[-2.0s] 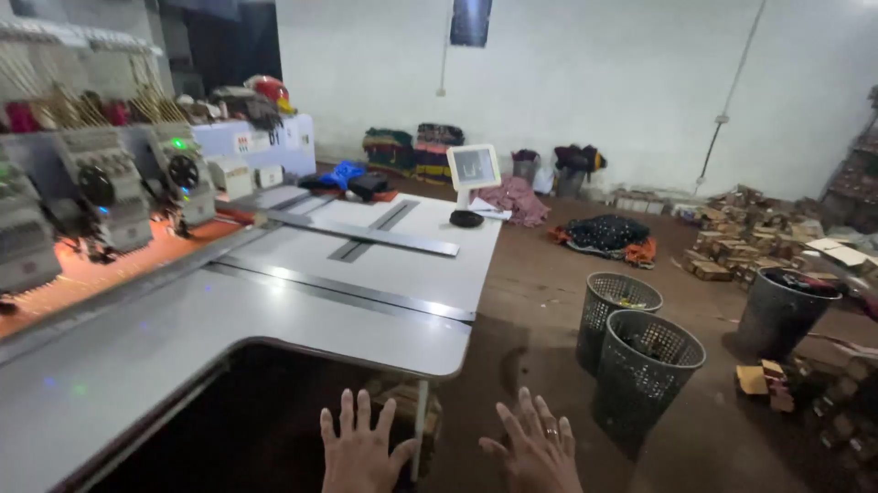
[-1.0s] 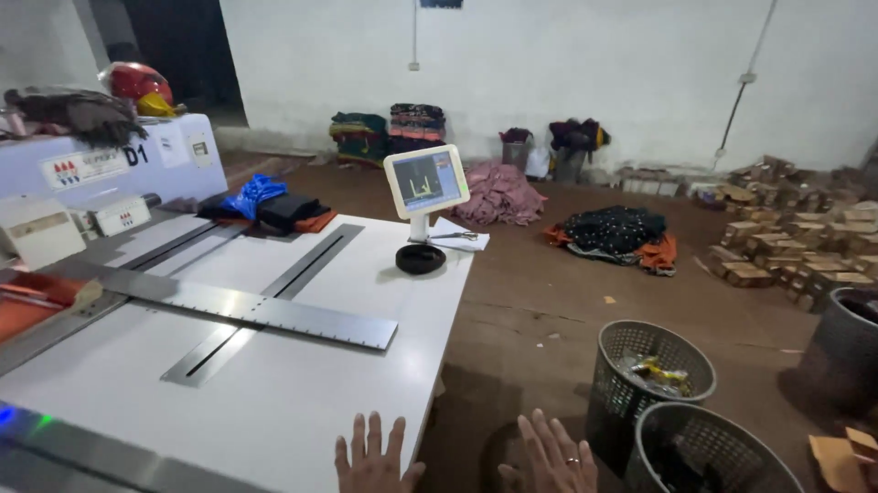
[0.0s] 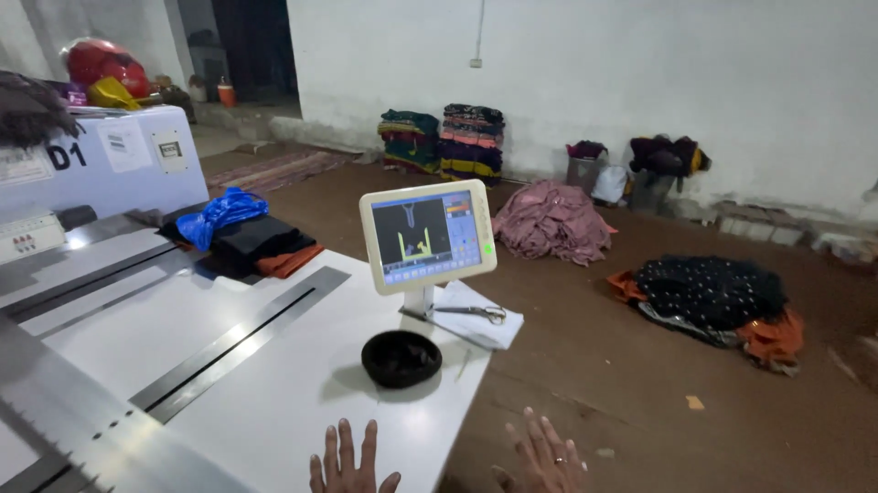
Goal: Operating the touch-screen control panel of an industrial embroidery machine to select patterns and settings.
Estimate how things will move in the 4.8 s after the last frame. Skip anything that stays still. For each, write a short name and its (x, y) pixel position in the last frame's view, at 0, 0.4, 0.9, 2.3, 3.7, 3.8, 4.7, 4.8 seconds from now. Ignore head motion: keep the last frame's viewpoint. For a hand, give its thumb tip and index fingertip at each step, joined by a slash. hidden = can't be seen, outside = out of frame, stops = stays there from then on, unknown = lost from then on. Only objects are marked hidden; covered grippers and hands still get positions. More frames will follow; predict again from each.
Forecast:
left hand: (400, 473)/(371, 423) (377, 372)/(388, 348) (406, 379)/(377, 343) (424, 348)/(405, 324) (404, 356)/(384, 329) (403, 358)/(384, 330) (396, 360)/(379, 327) (396, 359)/(380, 326)
right hand: (493, 468)/(511, 424) (477, 369)/(485, 344) (455, 321)/(456, 305) (447, 323)/(450, 314) (402, 330)/(404, 322) stops

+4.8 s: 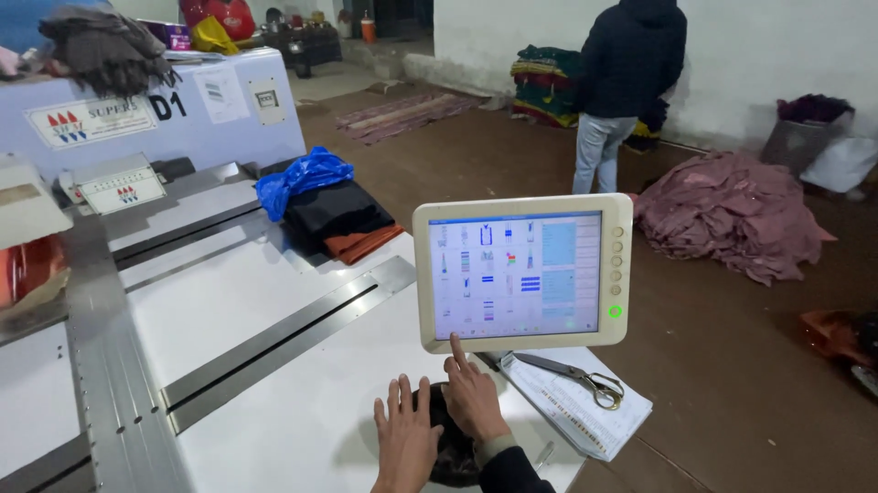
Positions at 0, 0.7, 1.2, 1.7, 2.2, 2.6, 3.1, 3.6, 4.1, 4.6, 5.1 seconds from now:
left hand: (440, 428)/(424, 380) (431, 418)/(414, 372) (434, 421)/(414, 374) outside/(420, 460) outside/(432, 457) outside/(470, 457) outside/(452, 455) (469, 414)/(446, 371) (467, 403)/(441, 363) (467, 404)/(441, 361) (446, 395)/(430, 359)
right hand: (452, 383)/(452, 376) (464, 383)/(459, 371) (470, 391)/(461, 382) (549, 489)/(540, 441) outside/(620, 474) outside/(640, 470) outside/(537, 486) (475, 418)/(475, 387) (467, 409)/(468, 381) (469, 409)/(471, 385) (462, 413)/(463, 392)

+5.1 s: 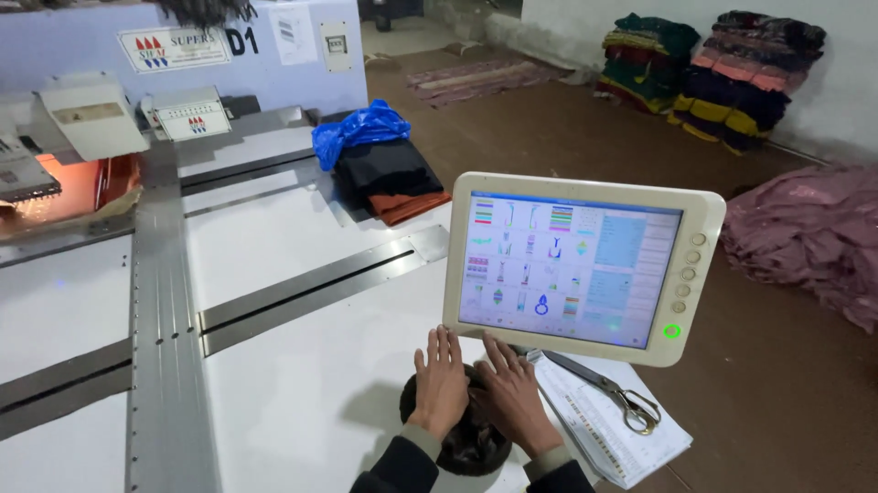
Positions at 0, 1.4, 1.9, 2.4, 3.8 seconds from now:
left hand: (462, 371)/(452, 332) (444, 371)/(450, 329) (452, 370)/(450, 327) (447, 366)/(447, 329) (453, 358)/(444, 327)
right hand: (474, 394)/(479, 373) (487, 379)/(481, 368) (497, 391)/(491, 371) (482, 371)/(479, 371) (480, 375)/(474, 366)

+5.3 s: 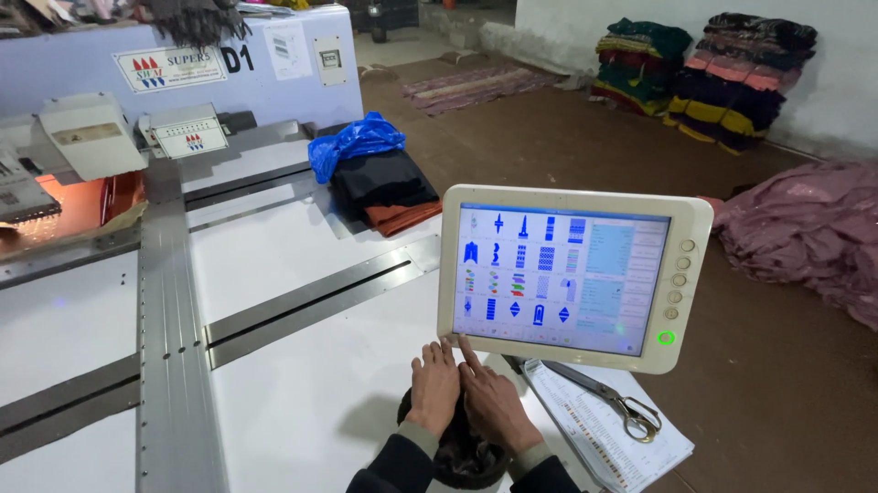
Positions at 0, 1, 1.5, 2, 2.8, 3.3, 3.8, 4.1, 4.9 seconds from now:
left hand: (449, 367)/(441, 337) (444, 375)/(440, 337) (454, 377)/(448, 344) (462, 374)/(450, 344) (463, 380)/(457, 343) stops
right hand: (471, 390)/(460, 373) (512, 401)/(502, 394) (539, 399)/(525, 392) (547, 410)/(539, 404) (530, 421)/(529, 411) (539, 411)/(537, 404) (555, 387)/(550, 371) (556, 384)/(554, 370) (554, 389)/(547, 385)

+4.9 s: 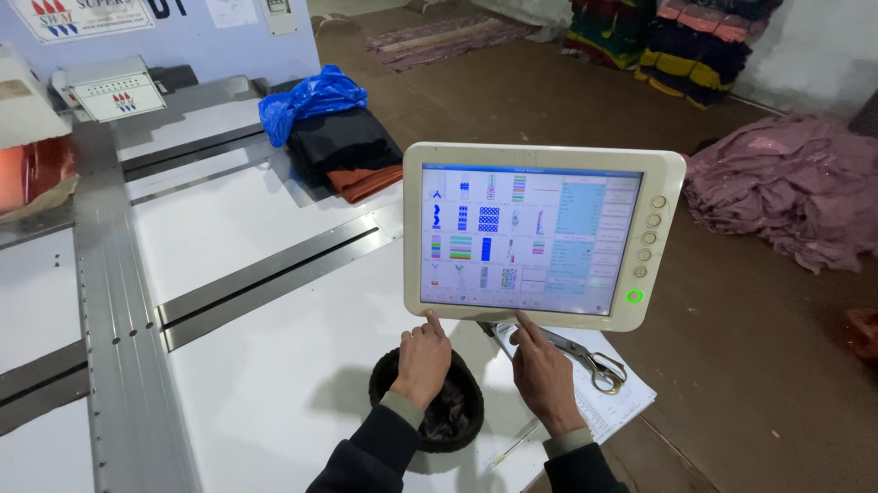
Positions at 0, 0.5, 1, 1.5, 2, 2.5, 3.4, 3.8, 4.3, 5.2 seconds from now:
right hand: (522, 348)/(516, 345) (515, 348)/(507, 341) (523, 332)/(517, 322) (534, 328)/(527, 309) (525, 336)/(520, 323) (522, 343)/(515, 330) (518, 349)/(511, 342) (539, 318)/(531, 302) (521, 340)/(514, 337) (513, 348)/(505, 343)

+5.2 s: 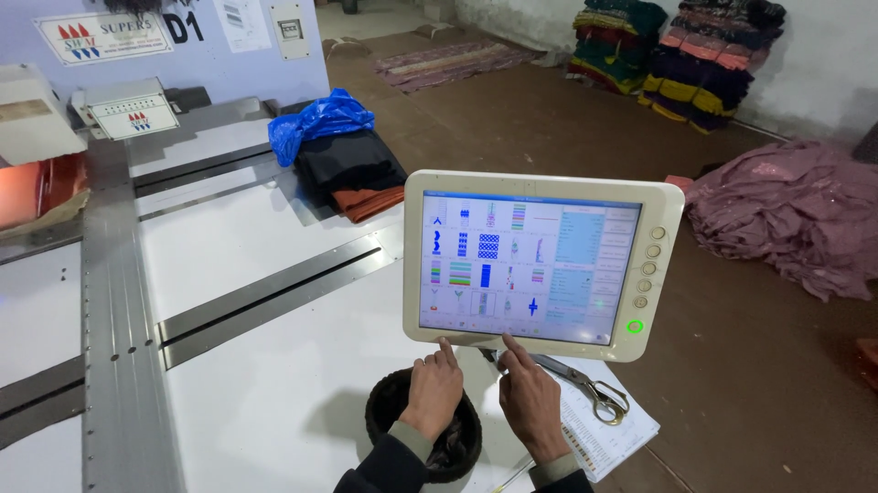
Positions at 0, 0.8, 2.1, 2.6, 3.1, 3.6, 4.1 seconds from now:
right hand: (513, 377)/(505, 371) (516, 376)/(509, 373) (575, 378)/(572, 374) (517, 385)/(511, 373) (533, 360)/(529, 342) (537, 354)/(530, 336) (504, 373)/(493, 358)

